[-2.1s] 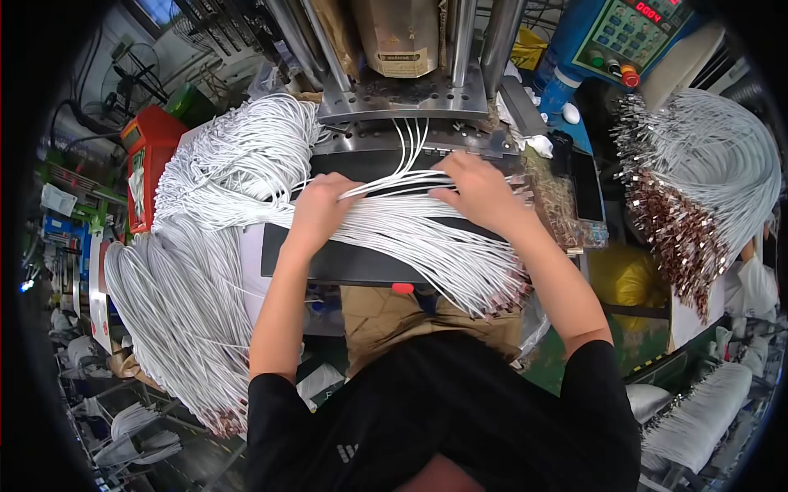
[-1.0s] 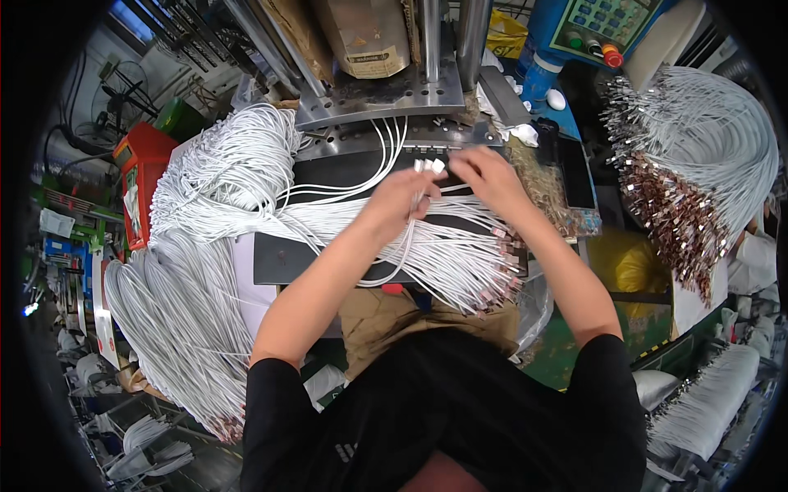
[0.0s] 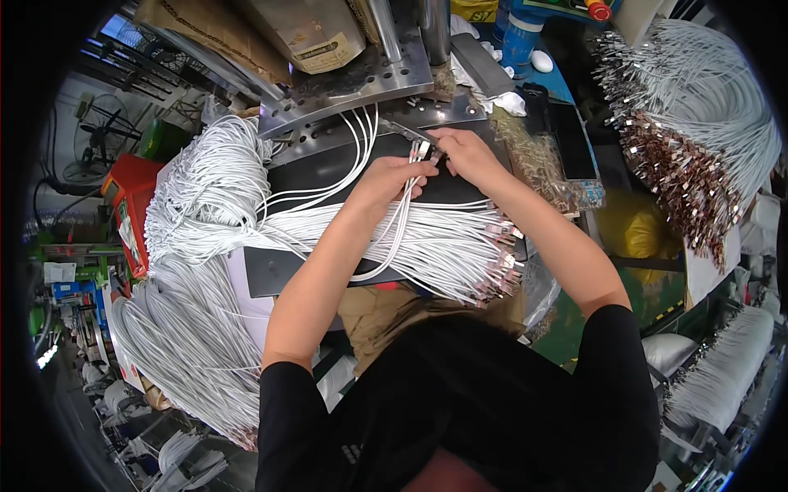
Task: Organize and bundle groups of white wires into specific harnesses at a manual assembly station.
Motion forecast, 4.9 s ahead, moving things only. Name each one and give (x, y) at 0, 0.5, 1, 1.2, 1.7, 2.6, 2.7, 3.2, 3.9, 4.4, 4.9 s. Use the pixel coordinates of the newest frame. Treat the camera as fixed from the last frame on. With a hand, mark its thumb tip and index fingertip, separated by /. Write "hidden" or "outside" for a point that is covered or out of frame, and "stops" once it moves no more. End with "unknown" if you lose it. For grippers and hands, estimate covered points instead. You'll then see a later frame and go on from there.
metal connector jig bar: (416, 133) (413, 139) (422, 138) (422, 138) (422, 149) (422, 159) (422, 159) (409, 151) hidden hidden hidden
metal connector jig bar: hidden hidden hidden hidden hidden hidden (361, 96) (375, 136) stops
group of four white cables: (362, 154) (362, 154) (362, 154) (362, 154) (362, 154) (134, 190) (161, 209) hidden hidden hidden hidden
group of four white cables: (406, 199) (405, 202) (407, 201) (409, 199) (417, 204) (426, 214) (426, 214) (416, 195) (362, 103) (368, 129) (365, 128)
white plastic molding runner: hidden hidden hidden hidden hidden (362, 90) (364, 106) (402, 146) stops
left hand: (428, 165)/(433, 173) (427, 165)/(433, 174) (417, 160)/(425, 173) (407, 153)/(415, 166) (404, 168)/(401, 181) (144, 177)/(163, 178) (173, 207)/(179, 230) (427, 219)/(423, 208) (385, 112)/(380, 118) (351, 98)/(332, 75) (346, 99)/(332, 73)
right hand: (438, 143)/(427, 139) (433, 156)/(428, 145) (434, 160)/(432, 149) (437, 160)/(434, 147) (442, 165)/(444, 159) (376, 59)/(382, 53) (386, 82)/(394, 67) (453, 152)/(448, 139) (380, 40)/(380, 33) (352, 100)/(358, 68) (352, 95)/(358, 68)

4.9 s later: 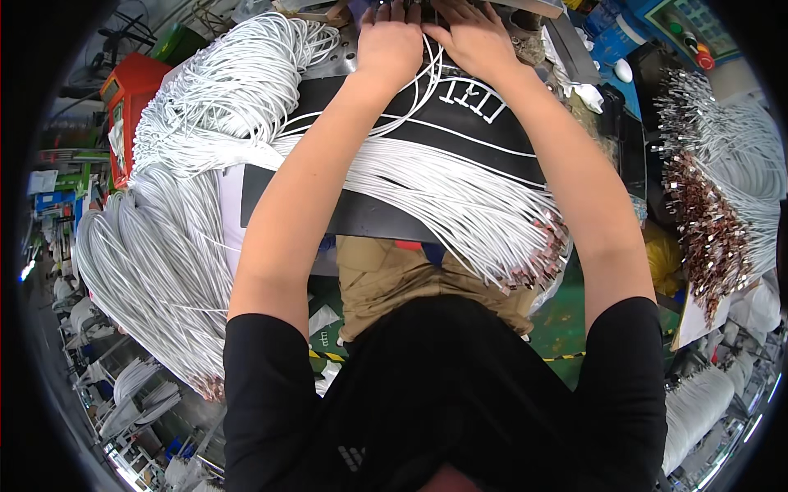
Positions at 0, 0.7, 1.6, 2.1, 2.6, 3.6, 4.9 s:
white plastic molding runner: (472, 97) (472, 97) (472, 97) (472, 97) (486, 117) hidden hidden
left hand: (415, 28)/outside (362, 257)/(380, 276) (339, 225)/(360, 229) (377, 253)/(398, 263) (474, 181)/(468, 134) (387, 119)/(382, 120) (412, 71)/(392, 93)
right hand: (431, 23)/outside (649, 204)/(637, 201) (528, 251)/(530, 251) (574, 248)/(569, 254) (524, 127)/(507, 129) (528, 131)/(525, 97) (521, 128)/(524, 116)

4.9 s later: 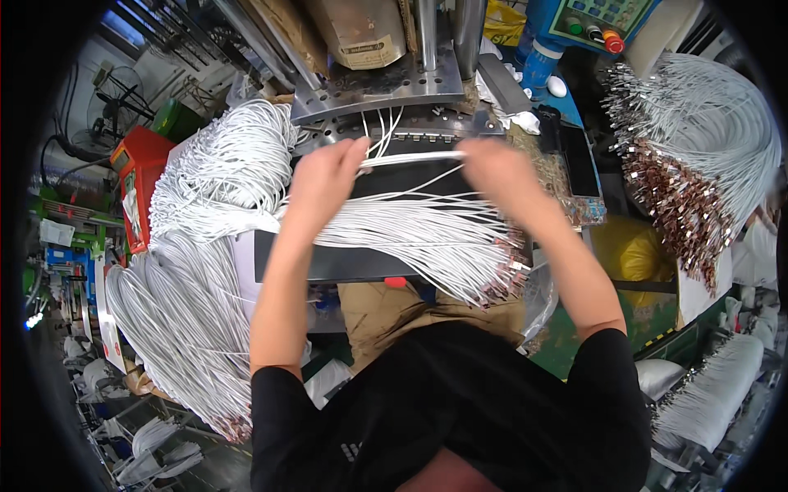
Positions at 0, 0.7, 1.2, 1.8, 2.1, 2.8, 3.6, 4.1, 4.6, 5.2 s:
metal connector jig bar: (425, 137) (425, 137) (422, 143) (432, 142) (432, 140) (428, 158) (440, 150) (440, 152) (433, 163) (433, 163)
group of four white cables: (378, 138) (378, 138) (378, 138) (378, 138) (378, 138) (378, 138) (378, 138) (378, 138) (381, 133) (269, 65)
group of four white cables: (412, 157) (411, 186) (416, 194) (428, 204) (425, 203) (425, 212) (429, 204) (430, 208) stops
left hand: (369, 143)/(360, 161) (422, 151)/(433, 156) (427, 162)/(433, 167) (445, 178)/(449, 188) (440, 174)/(442, 186) (446, 185)/(441, 196) (437, 171)/(436, 182) (419, 178)/(415, 190) (364, 100)/(357, 107) (220, 108)/(239, 99)
right hand: (463, 167)/(464, 157) (454, 187)/(451, 177) (452, 158)/(442, 135) (454, 153)/(445, 151) (452, 157)/(446, 150) (451, 171)/(442, 162) (455, 173)/(455, 162) (456, 169)/(456, 158) (439, 102)/(444, 88) (409, 48)/(414, 45)

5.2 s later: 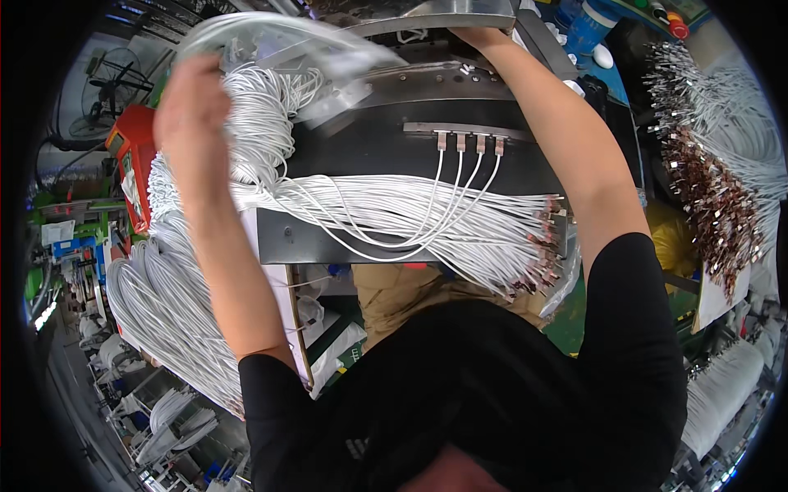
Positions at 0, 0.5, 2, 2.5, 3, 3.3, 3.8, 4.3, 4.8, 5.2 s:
group of four white cables: (461, 187) (464, 182) (415, 92) (410, 101) stops
white plastic molding runner: hidden (459, 111) (459, 111) (459, 111) (459, 111) (459, 111) (459, 111) (539, 168) (604, 214) hidden
left hand: (196, 84)/(220, 69) (451, 220)/(453, 211) (390, 51)/(380, 22) (390, 302)/(403, 312) (338, 262)/(347, 266) (337, 262)/(344, 267) (390, 277)/(388, 272) (350, 197)/(353, 170) (366, 173)/(362, 154) (365, 151)/(356, 128)
right hand: outside (510, 121)/(504, 104) (422, 44)/(425, 21) (610, 237)/(602, 247) (527, 288)/(529, 273) (527, 274)/(529, 251) (588, 231)/(577, 248) (549, 191)/(537, 200) (569, 218)/(577, 210) (401, 111)/(425, 89)

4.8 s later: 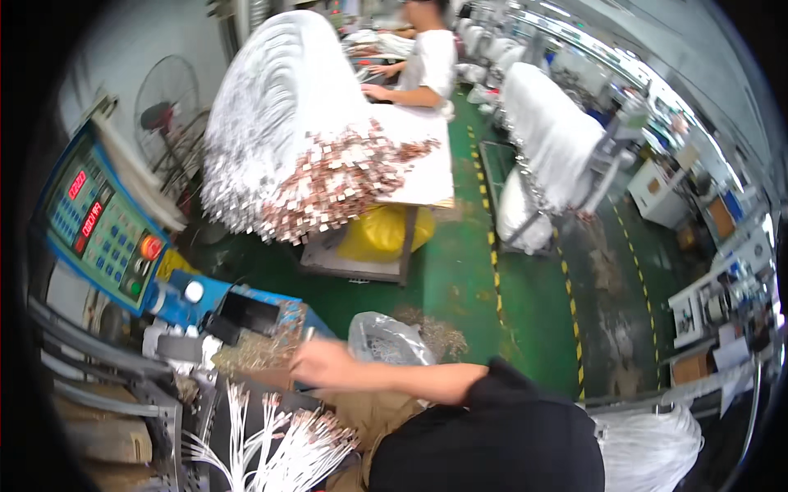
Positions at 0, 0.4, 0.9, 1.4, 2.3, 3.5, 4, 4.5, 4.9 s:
left hand: outside outside outside (233, 486)/(229, 482) (218, 472)/(228, 459) (237, 439)/(245, 435) (240, 433)/(252, 433) (241, 438)/(250, 436) (249, 436)/(256, 438)
right hand: (303, 376)/(300, 365) (209, 468)/(198, 448) (220, 444)/(206, 430) (247, 477)/(242, 472) (236, 446)/(232, 430) (228, 408)/(228, 411) (227, 408)/(229, 415) (233, 419)/(232, 414) (241, 424)/(235, 418)

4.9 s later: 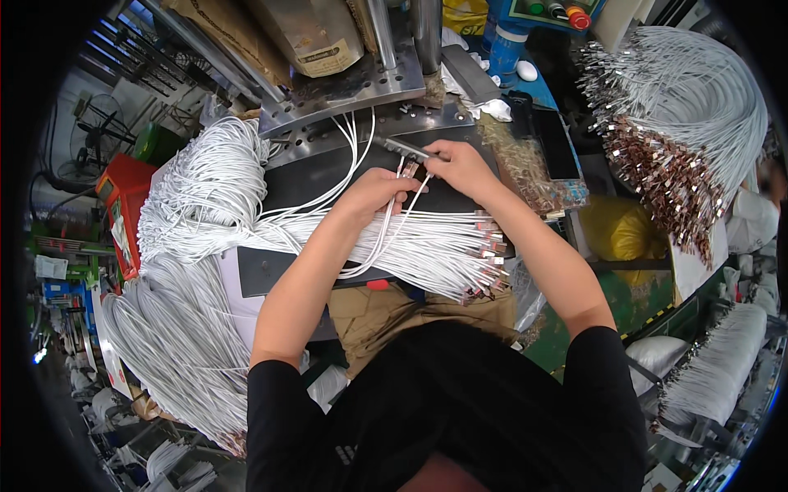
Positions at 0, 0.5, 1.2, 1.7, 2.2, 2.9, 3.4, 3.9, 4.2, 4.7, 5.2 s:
metal connector jig bar: (406, 149) (416, 146) (414, 160) (411, 158) (408, 173) (408, 173) (404, 169) hidden hidden hidden (333, 84)
group of four white cables: (357, 148) (357, 148) (357, 148) (357, 148) (357, 148) (136, 175) hidden hidden hidden hidden hidden
group of four white cables: (396, 212) (397, 209) (402, 214) (406, 215) (411, 223) (411, 223) (415, 213) (362, 108) (355, 104) (360, 138) (349, 137)
white plastic molding runner: hidden hidden hidden hidden hidden (352, 98) (393, 148) stops
left hand: (418, 184)/(419, 192) (403, 174)/(406, 183) (396, 166)/(402, 186) (400, 168)/(407, 189) (336, 118)/(339, 125) (157, 170)/(169, 189) (415, 238)/(411, 231) (387, 123)/(374, 131) (373, 104)/(363, 117) (345, 103)/(334, 79) (354, 208)/(357, 207)
right hand: (425, 169)/(421, 159) (427, 163)/(432, 155) (428, 179)/(429, 169) (431, 175)/(433, 170) (422, 116)/(427, 104) (372, 72)/(377, 57) (448, 172)/(444, 161) (379, 46)/(386, 41) (372, 50)/(378, 48) (351, 100)/(357, 77) (479, 121)/(476, 107)

